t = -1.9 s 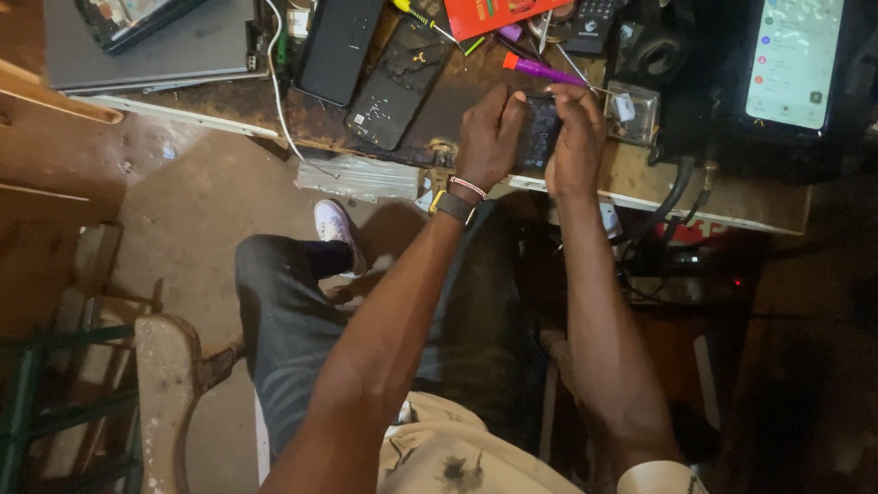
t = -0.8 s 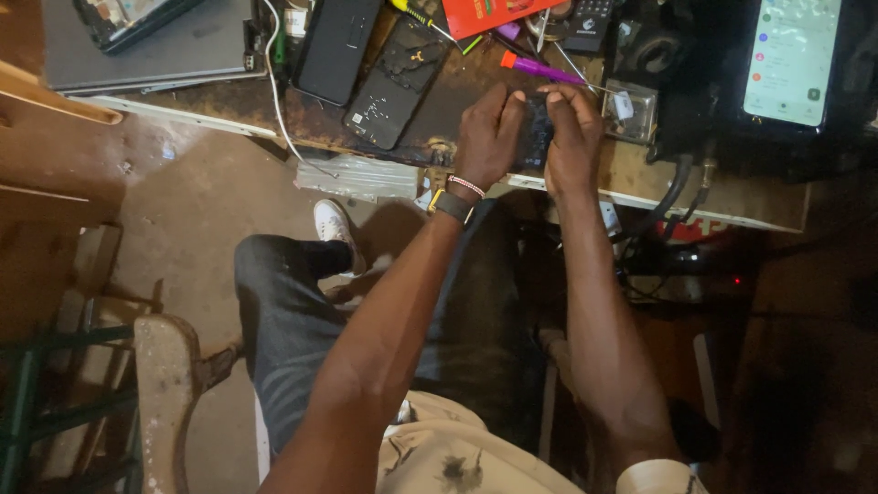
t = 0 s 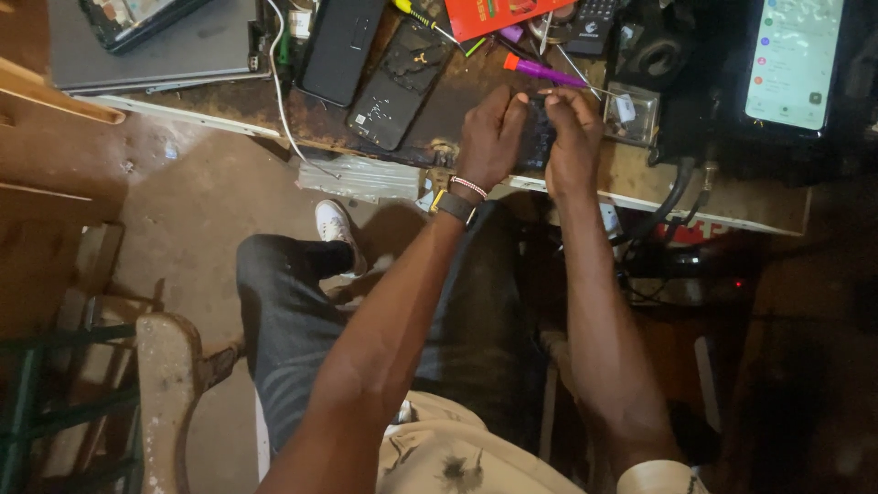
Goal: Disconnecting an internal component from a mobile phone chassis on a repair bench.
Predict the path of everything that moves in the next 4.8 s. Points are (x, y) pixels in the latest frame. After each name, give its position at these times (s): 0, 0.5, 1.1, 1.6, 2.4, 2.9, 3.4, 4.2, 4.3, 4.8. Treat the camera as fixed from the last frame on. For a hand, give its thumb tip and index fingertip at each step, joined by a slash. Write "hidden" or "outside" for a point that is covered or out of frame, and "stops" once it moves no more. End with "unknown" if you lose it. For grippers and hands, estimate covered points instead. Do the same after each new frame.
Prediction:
small dark phone chassis: (538, 134) (536, 135) (537, 135) (537, 134) (539, 135) (538, 136) (537, 136) (560, 122) (560, 120) (527, 97)
left hand: (521, 97)/(504, 122) (519, 97)/(503, 121) (522, 97)/(504, 119) (522, 99)/(502, 120) (526, 99)/(531, 99) (521, 105)/(514, 116) (521, 102)/(519, 113) (532, 106)/(525, 108) (544, 112)/(539, 96) (551, 115)/(520, 102)
right hand: (549, 100)/(545, 97) (548, 99)/(542, 94) (548, 101)/(542, 97) (547, 103)/(543, 98) (547, 105)/(542, 98) (545, 103)/(540, 99) (547, 103)/(540, 102) (591, 97)/(589, 93) (592, 94)/(587, 91) (569, 95)/(560, 87)

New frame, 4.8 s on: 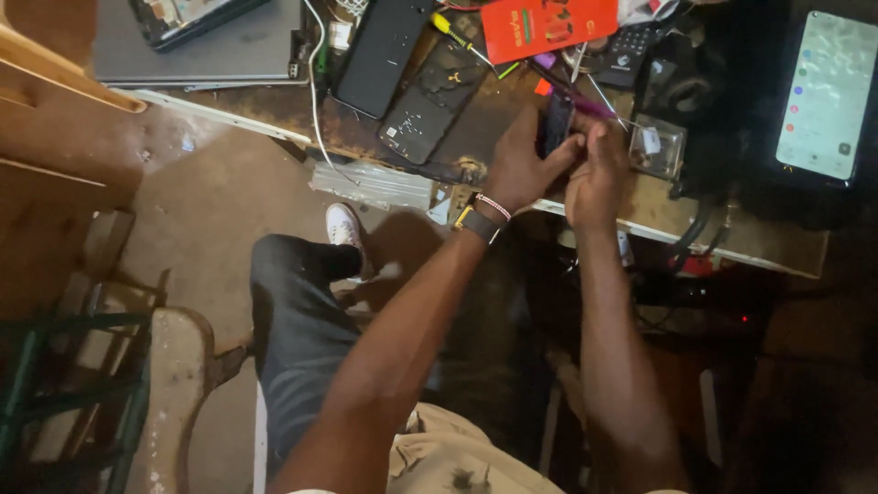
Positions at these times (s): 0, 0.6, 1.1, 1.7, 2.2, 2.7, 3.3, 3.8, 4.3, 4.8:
small dark phone chassis: (557, 123) (553, 126) (556, 129) (574, 117) (578, 123) (583, 123) (584, 120) (580, 120) (562, 116) (558, 125)
left hand: (580, 143)/(549, 128) (576, 142)/(554, 118) (574, 131)/(562, 124) (548, 115)/(552, 135) (548, 121)/(551, 129) (562, 127)/(561, 126) (566, 134)/(565, 122) (560, 127)/(556, 122) (589, 135)/(558, 75) (570, 128)/(564, 136)
right hand: (599, 126)/(591, 116) (584, 130)/(568, 132) (581, 124)/(570, 124) (588, 121)/(587, 128) (598, 121)/(587, 103) (603, 118)/(586, 113) (579, 124)/(581, 113) (586, 118)/(575, 114) (612, 131)/(559, 136) (572, 126)/(574, 114)

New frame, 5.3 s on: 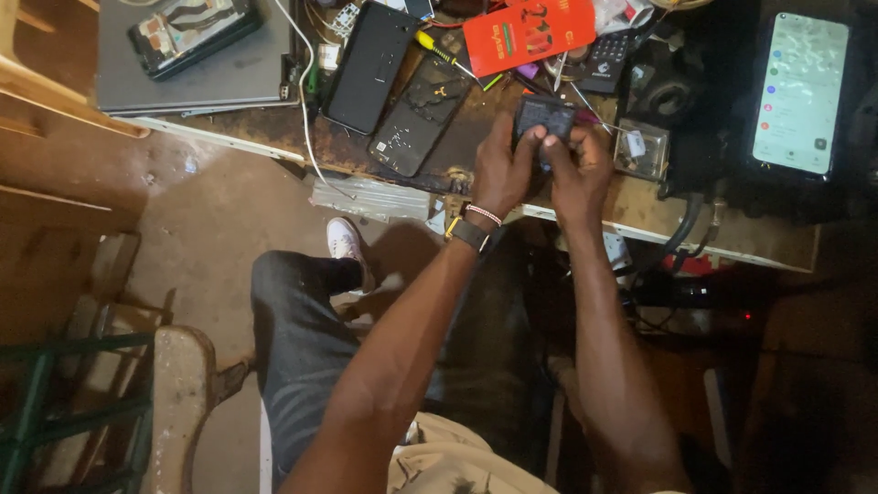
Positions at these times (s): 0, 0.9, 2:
small dark phone chassis: (543, 132) (552, 140) (562, 149)
left hand: (540, 128)/(525, 134) (543, 138)/(529, 148) (553, 137)/(538, 158)
right hand: (550, 137)/(551, 138) (555, 135)/(558, 136) (580, 122)/(573, 119)

